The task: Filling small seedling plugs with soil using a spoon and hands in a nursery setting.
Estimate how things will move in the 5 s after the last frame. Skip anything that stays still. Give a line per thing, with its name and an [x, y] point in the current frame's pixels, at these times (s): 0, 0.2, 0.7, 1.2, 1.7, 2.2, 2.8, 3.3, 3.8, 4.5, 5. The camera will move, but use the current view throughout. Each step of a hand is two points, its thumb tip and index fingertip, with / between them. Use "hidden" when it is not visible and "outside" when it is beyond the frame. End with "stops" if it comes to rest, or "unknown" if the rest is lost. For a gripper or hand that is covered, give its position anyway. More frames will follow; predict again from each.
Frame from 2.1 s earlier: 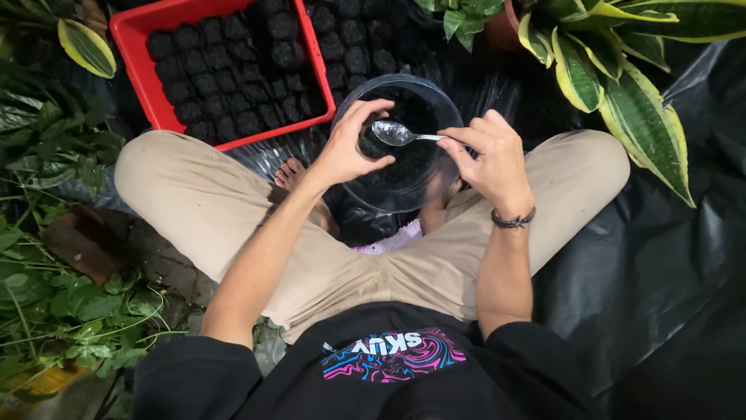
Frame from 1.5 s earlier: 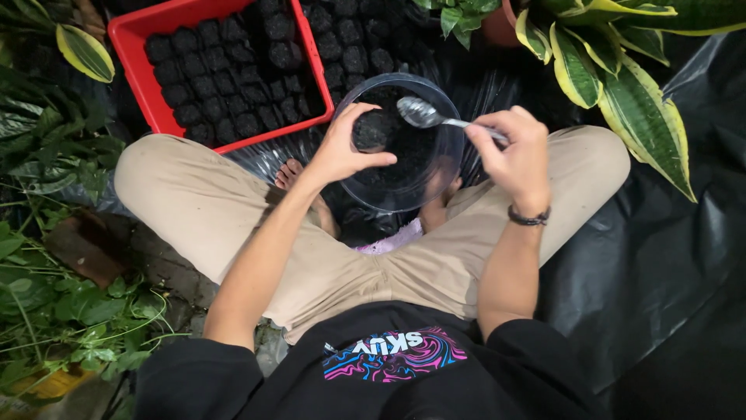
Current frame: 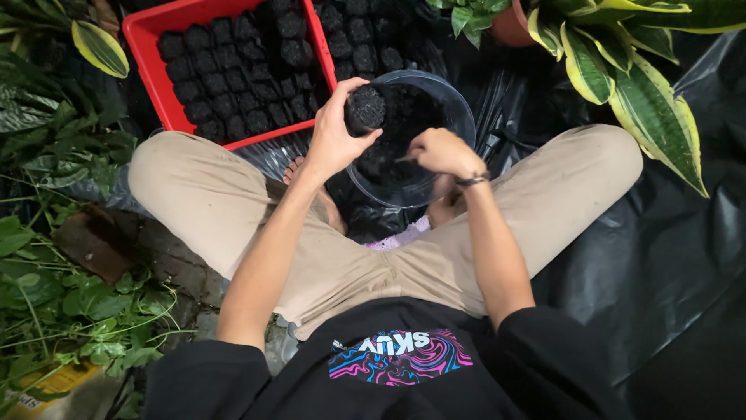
metal spoon: [407, 157] [421, 147] [423, 120] [431, 122] [423, 134] [417, 139] [417, 138] [420, 137] [414, 144] [466, 109] [396, 169]
soil-filled black seedling bag: [365, 108] [362, 108] [368, 123] [372, 127] [371, 131] [375, 133] [376, 132] [377, 136] [378, 138] [377, 129] [279, 76]
left hand: [374, 134]/[364, 84] [372, 131]/[359, 84] [381, 147]/[372, 98] [389, 151]/[381, 103] [390, 157]/[386, 108] [392, 158]/[388, 111] [389, 154]/[387, 105] [390, 162]/[389, 111] [400, 162]/[394, 115] [394, 153]/[391, 107] [300, 95]/[273, 60]
right hand: [420, 157]/[413, 156] [447, 148]/[439, 147] [455, 134]/[441, 129] [469, 134]/[455, 128] [461, 140]/[451, 135] [454, 141]/[442, 139] [450, 140]/[439, 138] [456, 140]/[444, 138] [450, 147]/[439, 145] [502, 121]/[491, 117] [404, 163]/[421, 174]

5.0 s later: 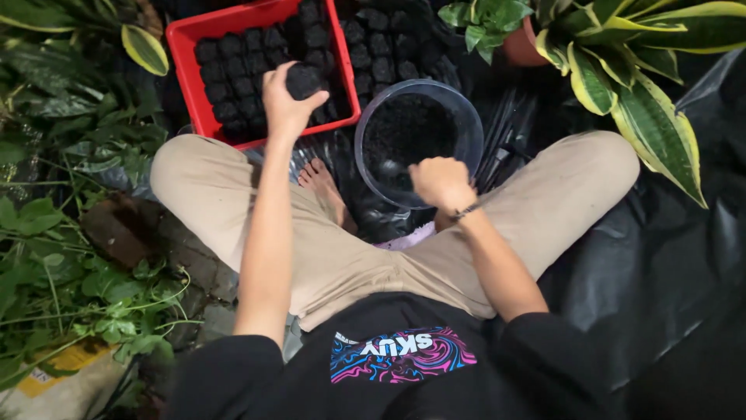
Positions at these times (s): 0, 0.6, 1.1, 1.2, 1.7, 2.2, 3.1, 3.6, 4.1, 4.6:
soil-filled black seedling bag: [304, 81] [318, 91] [318, 89] [319, 89] [317, 89] [315, 83] stops
left hand: [321, 100]/[299, 66] [330, 105]/[311, 80] [328, 99]/[297, 75] [329, 100]/[298, 76] [321, 101]/[290, 55] [371, 188]/[371, 150] [377, 190]/[383, 161] [440, 170]/[447, 143] [353, 86]/[365, 87] outside
right hand: [416, 171]/[432, 182] [390, 181]/[394, 187] [387, 185]/[392, 190] [388, 184]/[392, 188] [384, 166]/[395, 163] [378, 172]/[390, 163] [378, 214]/[368, 168] [455, 131]/[427, 148] [418, 148]/[419, 133] [405, 153]/[414, 145]

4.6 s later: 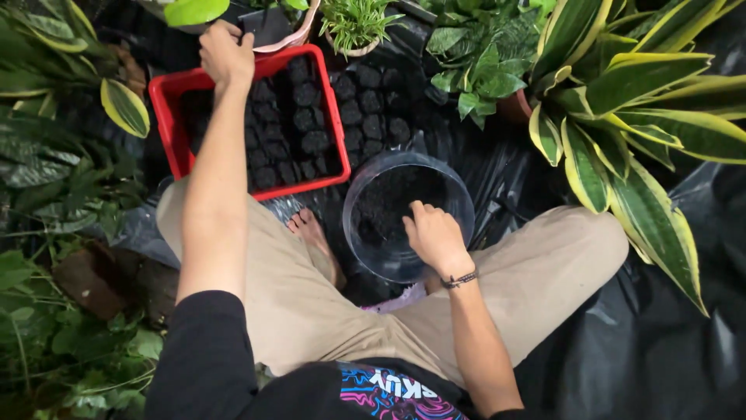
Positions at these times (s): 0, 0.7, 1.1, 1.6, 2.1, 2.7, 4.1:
empty black plastic seedling bag: hidden hidden hidden hidden [273, 28] [280, 30] [384, 143]
left hand: [247, 38]/[239, 37] [258, 36]/[250, 22] [262, 35]/[260, 27] [255, 43]/[249, 19] [259, 43]/[261, 28] [270, 51]/[269, 38] [370, 182]/[366, 162]
right hand: [408, 221]/[418, 213] [409, 220]/[419, 212] [409, 219]/[420, 213] [409, 220]/[420, 213] [410, 220]/[420, 214] [410, 219]/[421, 214] [381, 211]/[399, 191]

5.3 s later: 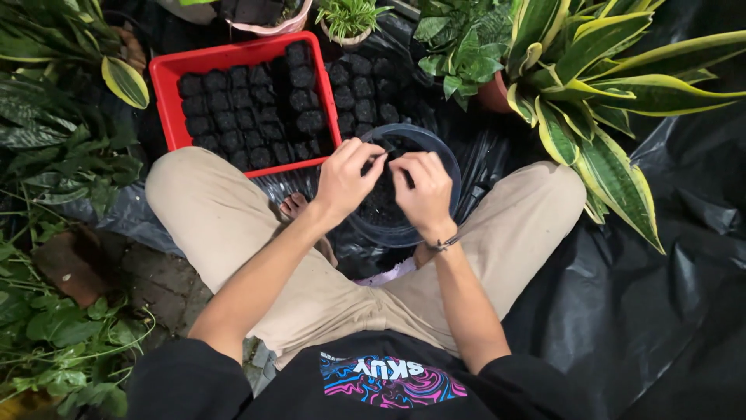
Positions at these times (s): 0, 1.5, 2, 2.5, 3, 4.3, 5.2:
empty black plastic seedling bag: [384, 163] [398, 152] [397, 156] [389, 157] [392, 163] [393, 165] [387, 169]
left hand: [384, 155]/[382, 153] [376, 144]/[379, 126] [371, 143]/[385, 134] [368, 139]/[380, 135] [378, 144]/[384, 131] [380, 149]/[391, 136] [376, 143]/[390, 143]
right hand: [395, 161]/[391, 166] [396, 170]/[399, 167] [396, 164]/[394, 168] [392, 171]/[390, 172] [395, 171]/[394, 174] [407, 173]/[403, 181] [399, 183]/[394, 187]

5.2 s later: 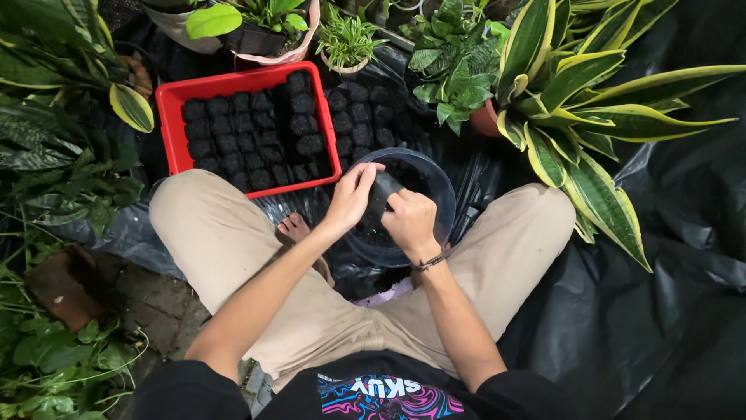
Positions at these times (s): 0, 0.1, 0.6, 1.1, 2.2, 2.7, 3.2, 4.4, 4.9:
empty black plastic seedling bag: [384, 192] [384, 192] [380, 191] [380, 192] [377, 188] [381, 183] [382, 184] [384, 184] [372, 176]
left hand: [372, 168]/[385, 168] [372, 167]/[387, 168] [372, 168]/[388, 166] [366, 176]/[385, 165] [362, 164]/[375, 151] [359, 167]/[376, 148] [357, 168]/[375, 143] [368, 163]/[390, 155] [355, 159]/[375, 148]
right hand: [395, 206]/[390, 209] [392, 208]/[390, 211] [389, 205]/[387, 211] [385, 211]/[390, 214] [386, 199]/[385, 205] [389, 196]/[390, 206] [391, 195]/[389, 208] [391, 199]/[390, 204] [381, 189]/[380, 189]

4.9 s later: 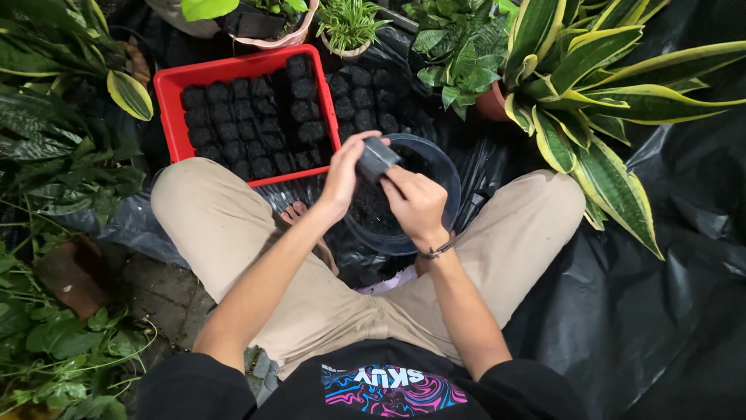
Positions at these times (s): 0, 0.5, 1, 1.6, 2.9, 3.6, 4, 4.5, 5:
empty black plastic seedling bag: [378, 161] [383, 166] [388, 170] [388, 177] [393, 184] [387, 183] [388, 185] [372, 173] [359, 172]
left hand: [360, 144]/[381, 132] [366, 149]/[385, 137] [378, 152]/[392, 146] [381, 158]/[390, 150] [385, 168]/[406, 160] [373, 167]/[400, 154] [382, 158]/[393, 153] [363, 139]/[374, 151] [348, 134]/[364, 149]
right hand: [387, 175]/[386, 175] [395, 182]/[398, 161] [407, 178]/[404, 164] [408, 171]/[411, 151] [409, 176]/[395, 167] [413, 178]/[406, 158] [401, 181]/[392, 165] [389, 182]/[397, 157] [365, 228]/[375, 223]

